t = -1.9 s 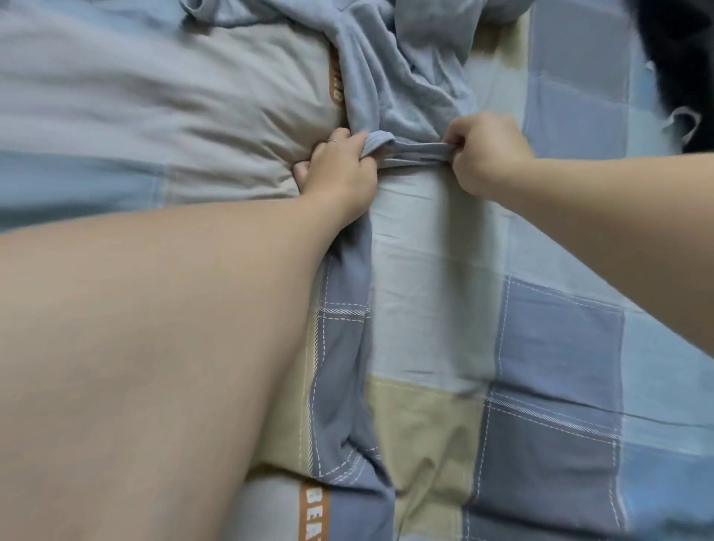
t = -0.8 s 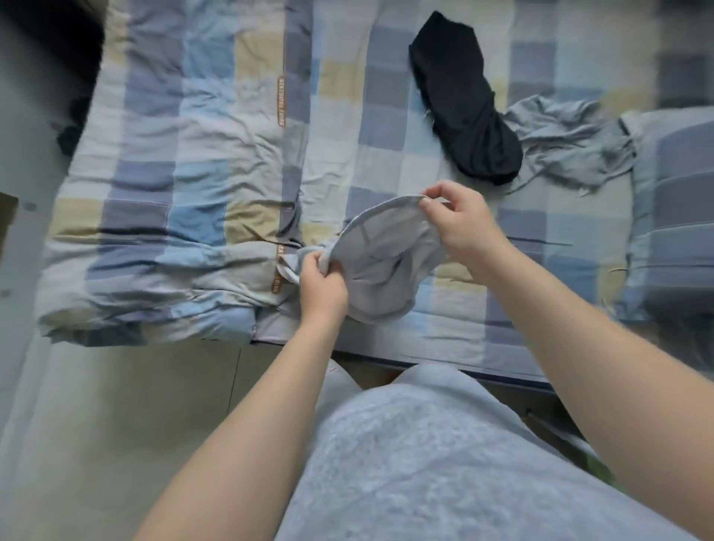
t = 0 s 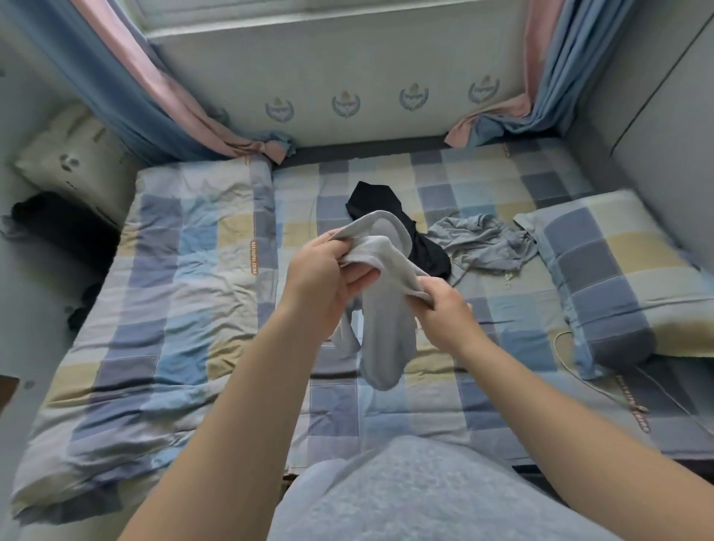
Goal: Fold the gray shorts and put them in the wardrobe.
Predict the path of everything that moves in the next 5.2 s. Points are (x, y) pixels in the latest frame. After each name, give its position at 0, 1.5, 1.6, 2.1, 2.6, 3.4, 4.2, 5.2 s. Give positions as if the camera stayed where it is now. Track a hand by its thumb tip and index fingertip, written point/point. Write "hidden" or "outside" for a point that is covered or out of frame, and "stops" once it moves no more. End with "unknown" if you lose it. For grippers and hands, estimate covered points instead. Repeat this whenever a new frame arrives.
light gray sweat shorts: (386, 303) (383, 334) (383, 334) (420, 314) (464, 336) (424, 280) (409, 364) (388, 362)
left hand: (342, 247)/(364, 234) (367, 250)/(388, 263) (377, 247)/(395, 259) (340, 285)/(350, 287) (460, 321)/(439, 300) (391, 300)/(393, 305) (336, 344)/(333, 337) (302, 344)/(286, 333)
right hand: (407, 296)/(411, 304) (393, 334)/(392, 304) (391, 329)/(389, 304) (461, 297)/(464, 301) (450, 229)/(446, 232) (468, 251)/(437, 241) (453, 328)/(475, 313) (468, 297)/(467, 287)

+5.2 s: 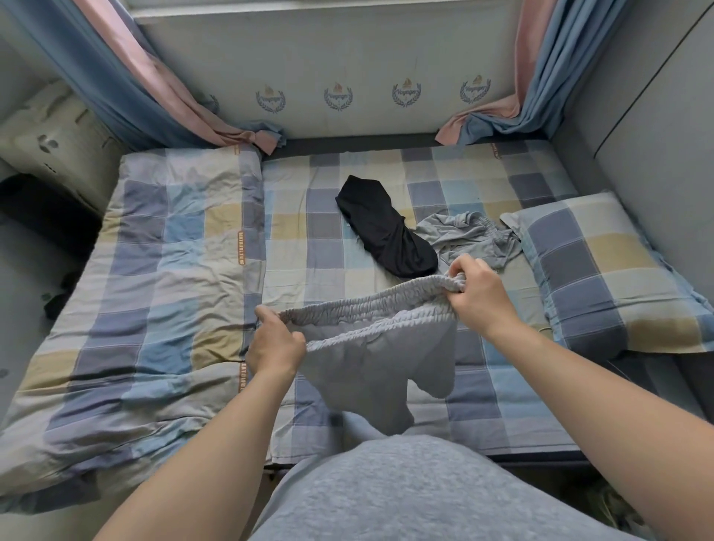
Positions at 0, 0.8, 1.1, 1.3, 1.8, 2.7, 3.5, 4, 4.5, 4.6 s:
light gray sweat shorts: (374, 351) (364, 318) (367, 325) (363, 324) (356, 307) (366, 321) (371, 305) (376, 315) (367, 256) (366, 271)
left hand: (289, 333)/(273, 321) (248, 317)/(255, 311) (224, 320)/(238, 313) (209, 311)/(222, 302) (248, 304)/(244, 275) (289, 266)/(302, 265) (341, 269)/(344, 250) (316, 265)/(317, 257) (304, 257)/(313, 250) (307, 280)/(320, 268)
right hand: (452, 290)/(452, 280) (478, 272)/(467, 263) (504, 259)/(487, 257) (513, 262)/(495, 257) (462, 276)/(446, 246) (416, 259)/(422, 261) (421, 238)/(437, 206) (403, 277)/(400, 257) (393, 262)/(397, 236) (392, 283)/(401, 265)

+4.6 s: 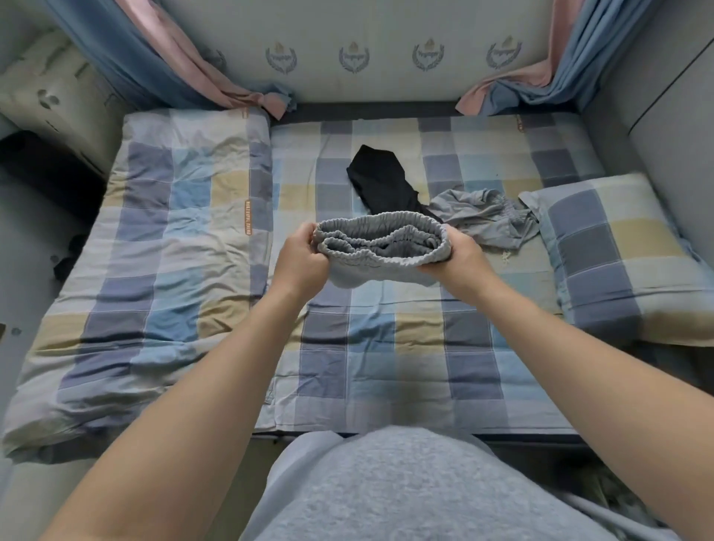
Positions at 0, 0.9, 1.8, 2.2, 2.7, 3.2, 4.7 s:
light gray sweat shorts: (379, 251) (377, 377) (382, 376) (365, 398) (307, 419) outside hidden
left hand: (316, 257)/(330, 246) (341, 386)/(343, 387) (367, 373)/(349, 373) (348, 375)/(331, 382) (289, 381)/(278, 381) outside/(341, 514) unknown
right hand: (407, 265)/(416, 246) (397, 396)/(400, 391) (394, 371)/(413, 368) (384, 384)/(390, 392) (343, 413)/(350, 416) outside unknown

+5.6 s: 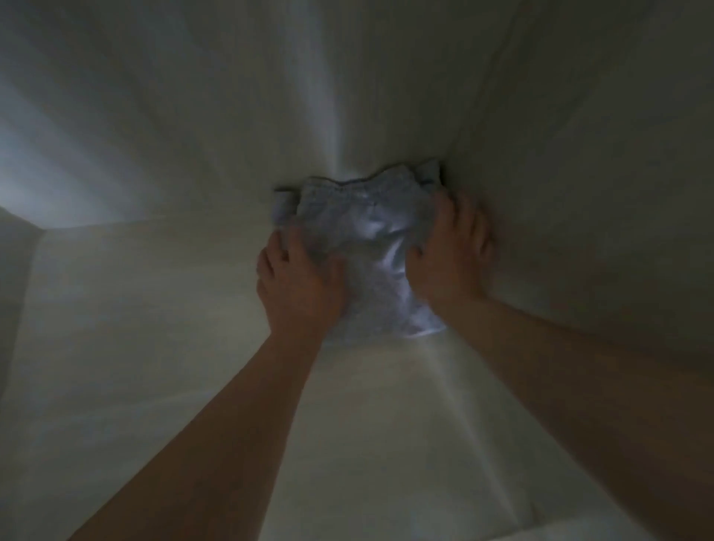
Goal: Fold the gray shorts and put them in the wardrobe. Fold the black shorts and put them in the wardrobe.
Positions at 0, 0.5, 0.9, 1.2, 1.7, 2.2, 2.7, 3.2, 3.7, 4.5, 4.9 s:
light gray sweat shorts: (368, 251) (371, 253) (370, 271) (370, 271) (370, 271) (370, 271) hidden hidden hidden hidden hidden
left hand: (337, 259)/(290, 221) (358, 271)/(336, 236) (340, 448)/(303, 394) outside unknown
right hand: (416, 247)/(436, 198) (389, 264)/(404, 228) (377, 388)/(392, 325) outside/(353, 468) unknown

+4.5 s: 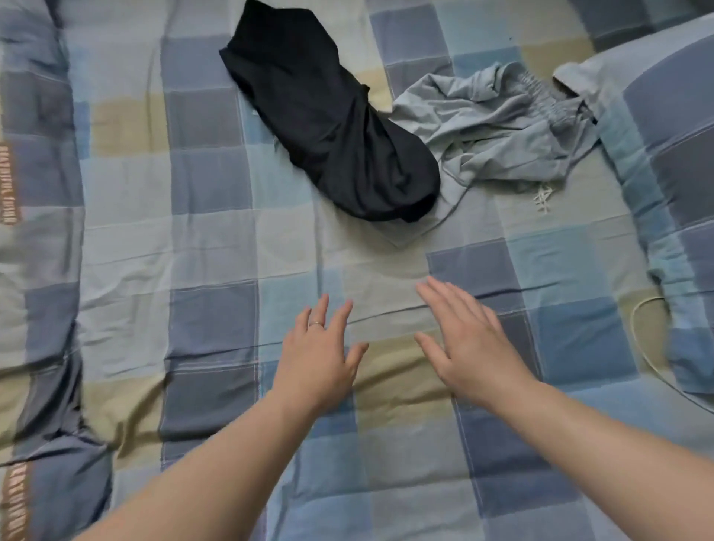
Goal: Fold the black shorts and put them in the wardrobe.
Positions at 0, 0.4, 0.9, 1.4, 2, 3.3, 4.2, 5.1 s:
black shorts with white drawstring: (329, 117) (329, 117) (329, 133) (315, 313) (344, 352) hidden hidden hidden
left hand: (364, 338)/(346, 297) (353, 221)/(345, 185) (347, 212)/(346, 223) (308, 478)/(304, 493) (306, 266)/(276, 229) unknown
right hand: (416, 333)/(418, 280) (387, 219)/(384, 179) (389, 212)/(391, 225) (360, 453)/(372, 467) (341, 268)/(369, 249) unknown

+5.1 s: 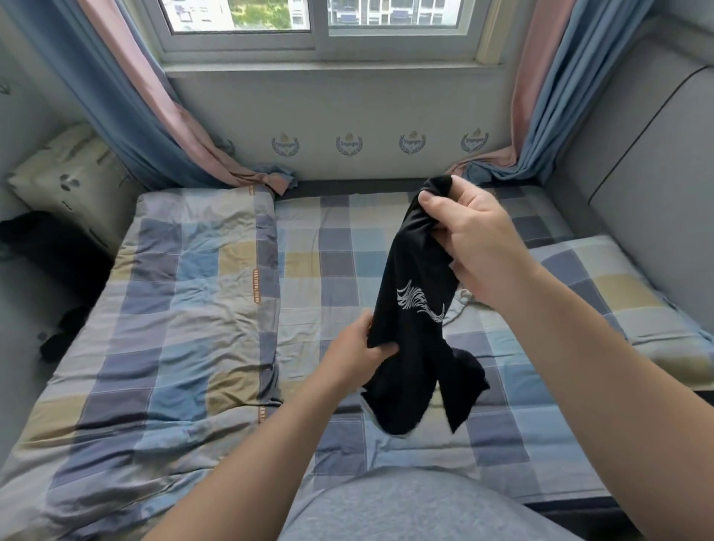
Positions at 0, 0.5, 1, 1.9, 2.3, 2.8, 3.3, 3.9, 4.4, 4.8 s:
black shorts with white drawstring: (415, 318) (367, 332) (347, 334) (400, 345) (337, 408) (334, 424) (365, 393) (376, 375) (383, 360) (350, 383)
left hand: (398, 344)/(394, 321) (340, 290)/(353, 307) (322, 246)/(337, 258) (381, 335)/(390, 336) (359, 347)/(375, 352) (308, 357)/(330, 370) (322, 351)/(343, 366) (347, 356)/(327, 303) (316, 337)/(321, 324) (261, 358)/(277, 356)
right hand: (419, 199)/(418, 202) (428, 256)/(432, 236) (336, 356)/(340, 327) (425, 264)/(408, 266) (397, 299)/(393, 294) (369, 351)/(373, 325) (375, 366)/(385, 334) (346, 325)/(336, 329) (411, 294)/(386, 295) (466, 316)/(444, 308)

